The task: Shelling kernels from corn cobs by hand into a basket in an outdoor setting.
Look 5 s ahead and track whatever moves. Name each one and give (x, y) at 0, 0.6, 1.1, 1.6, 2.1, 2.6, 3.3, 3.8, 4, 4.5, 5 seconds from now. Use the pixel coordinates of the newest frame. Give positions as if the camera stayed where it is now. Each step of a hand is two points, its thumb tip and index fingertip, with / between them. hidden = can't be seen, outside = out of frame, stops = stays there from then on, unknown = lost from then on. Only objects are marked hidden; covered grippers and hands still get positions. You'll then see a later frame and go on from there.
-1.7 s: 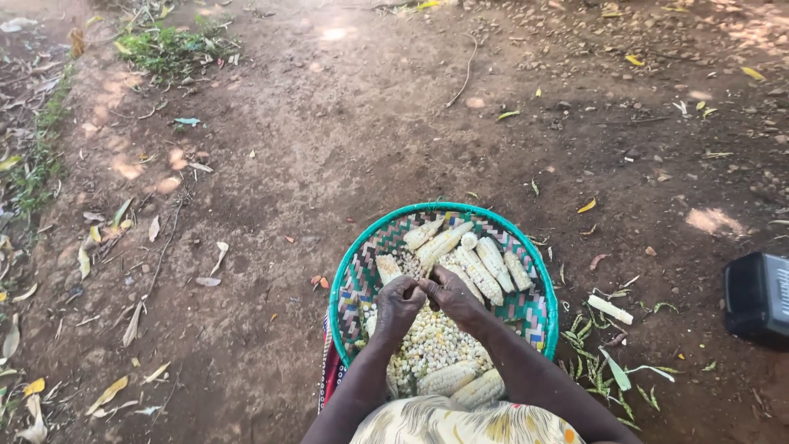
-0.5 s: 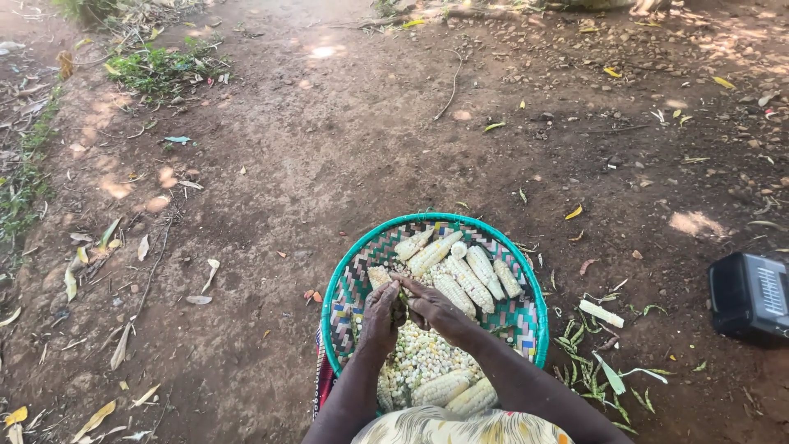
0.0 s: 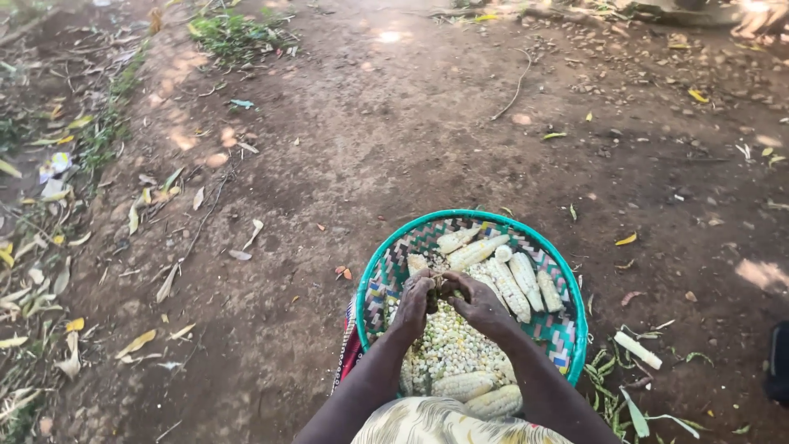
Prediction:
green pea pod: hidden (443, 289) (449, 282) (626, 280) hidden hidden hidden hidden hidden hidden hidden
left hand: (431, 281)/(439, 282) (443, 295)/(450, 293) (438, 288)/(446, 291) (439, 279)/(446, 291) (447, 285)/(456, 276) (441, 282)/(444, 293) (455, 295)/(460, 294) (453, 293)/(457, 295) (447, 294)/(443, 296) (452, 287)/(455, 291) (442, 281)/(453, 285)
right hand: (451, 303)/(442, 275) (450, 284)/(449, 283) (457, 274)/(458, 272) (589, 247)/(550, 227) (462, 274)/(455, 266) (447, 293)/(445, 281) (459, 277)/(457, 274) (458, 277)/(456, 279) (449, 288)/(453, 284) (456, 302)/(439, 272) (443, 297)/(439, 267)

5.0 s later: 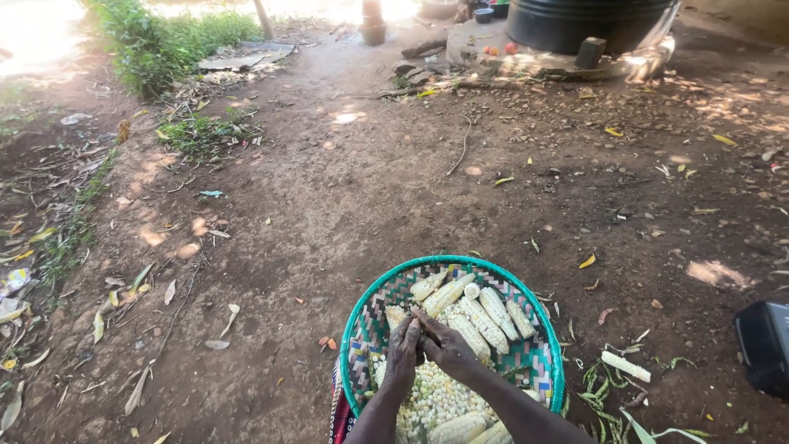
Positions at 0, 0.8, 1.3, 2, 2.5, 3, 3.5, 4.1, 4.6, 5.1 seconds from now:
green pea pod: hidden (427, 329) (485, 288) hidden hidden hidden hidden hidden hidden hidden
handful of green peas: hidden (426, 358) (395, 335) (392, 339) (397, 343) hidden hidden hidden hidden hidden
left hand: (415, 324)/(427, 327) (424, 341)/(431, 343) (392, 312)/(396, 311) (359, 313)/(396, 298) (379, 310)/(402, 307) (403, 315)/(412, 315) (403, 317)/(406, 323) (444, 382)/(428, 356) (404, 320)/(405, 318) (411, 343)/(412, 332)
right hand: (418, 340)/(411, 311) (428, 328)/(425, 328) (500, 279)/(498, 282) (401, 350)/(398, 334) (429, 324)/(434, 312) (399, 397)/(397, 377) (431, 362)/(437, 359) (464, 324)/(476, 325) (440, 361)/(445, 353) (414, 319)/(416, 318)

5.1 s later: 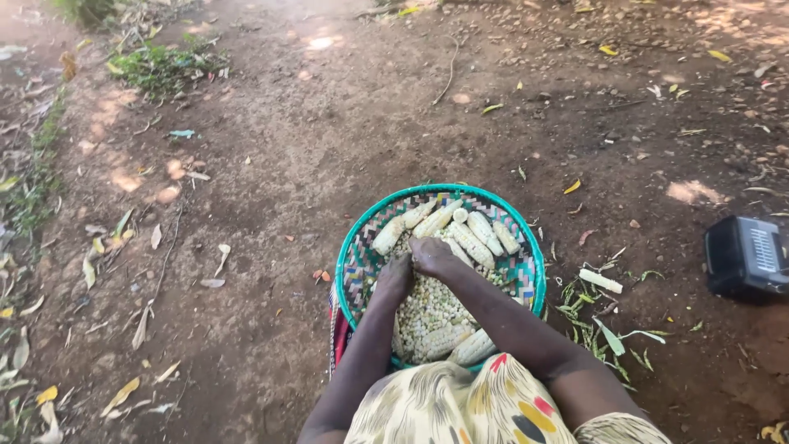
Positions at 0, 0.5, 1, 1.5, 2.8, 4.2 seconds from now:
left hand: (410, 274)/(410, 264) (412, 276)/(421, 281) (437, 303)/(419, 292) (399, 264)/(400, 257) (413, 242)/(414, 243) (410, 242)/(409, 244)
right hand: (412, 252)/(414, 251) (468, 275)/(452, 270) (470, 301)/(467, 278) (430, 256)/(415, 232) (437, 264)/(429, 260) (429, 188)/(428, 189)

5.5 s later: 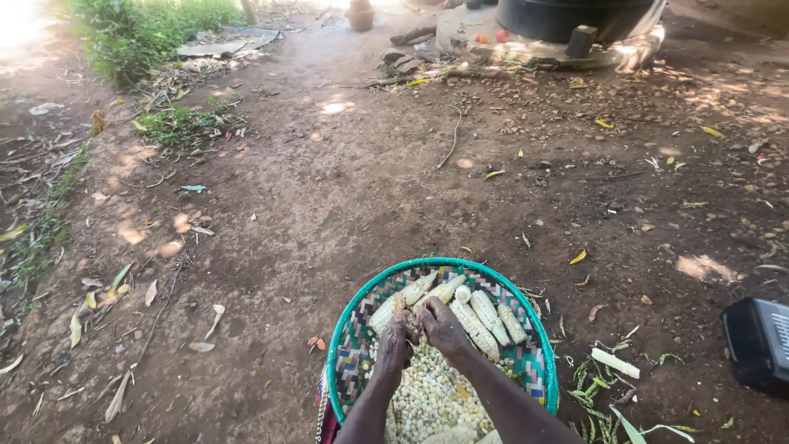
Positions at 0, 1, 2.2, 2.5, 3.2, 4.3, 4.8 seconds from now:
left hand: (396, 316)/(413, 314) (399, 326)/(411, 334) (414, 337)/(413, 338) (414, 332)/(416, 339) (409, 325)/(412, 333) (400, 323)/(412, 326) (406, 334)/(412, 332)
right hand: (419, 310)/(418, 319) (429, 306)/(434, 308) (421, 321)/(419, 320) (412, 327)/(412, 325) (407, 341)/(397, 326) (422, 343)/(401, 317) (403, 350)/(393, 328)

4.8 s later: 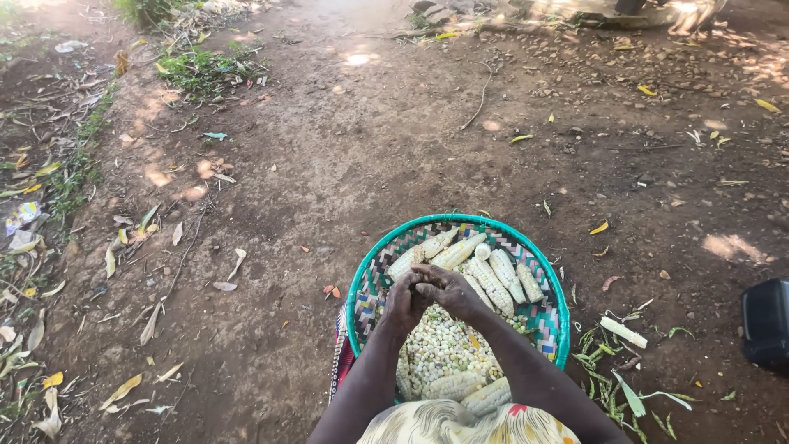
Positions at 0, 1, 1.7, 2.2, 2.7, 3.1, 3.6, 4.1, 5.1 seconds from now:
yellowish green pea pod: (429, 274) (431, 280) (474, 269) hidden hidden hidden hidden hidden hidden
left hand: (421, 276)/(428, 274) (429, 282)/(434, 282) (425, 275)/(434, 274) (449, 282)/(456, 290) (437, 278)/(438, 284) (447, 277)/(449, 282) (449, 285)/(452, 285) (453, 289)/(448, 290) (447, 277)/(448, 282)
right hand: (419, 288)/(410, 268) (432, 275)/(430, 274) (494, 258)/(489, 254) (466, 236)/(458, 247) (452, 270)/(450, 260) (459, 262)/(454, 272) (450, 269)/(454, 273) (454, 270)/(452, 275) (453, 287)/(441, 269)

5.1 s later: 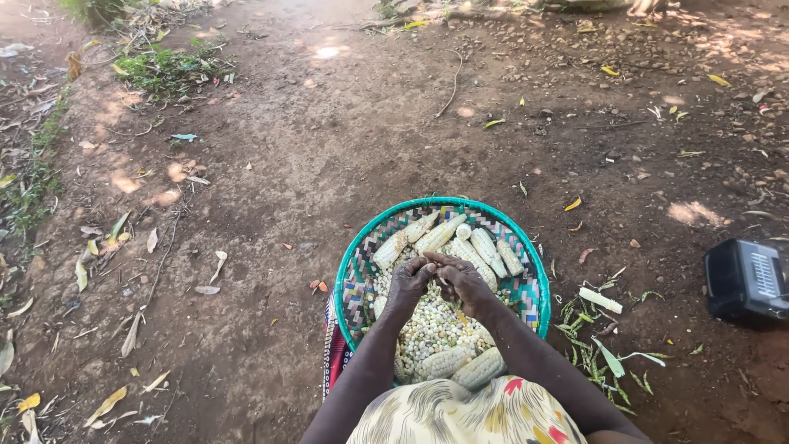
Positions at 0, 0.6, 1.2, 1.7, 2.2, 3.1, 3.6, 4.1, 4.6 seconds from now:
small brownish pea pod: (430, 264) (430, 267) (429, 270) (435, 270) (439, 266) (443, 266) (442, 267) (464, 261) hidden
right hand: (440, 272)/(428, 256) (430, 274)/(424, 250) (434, 271)/(427, 262) (435, 268)/(434, 269) (439, 264)/(439, 266) (448, 254)/(447, 256) (451, 253)/(451, 255) (481, 219)/(472, 227) (459, 227)/(451, 234)

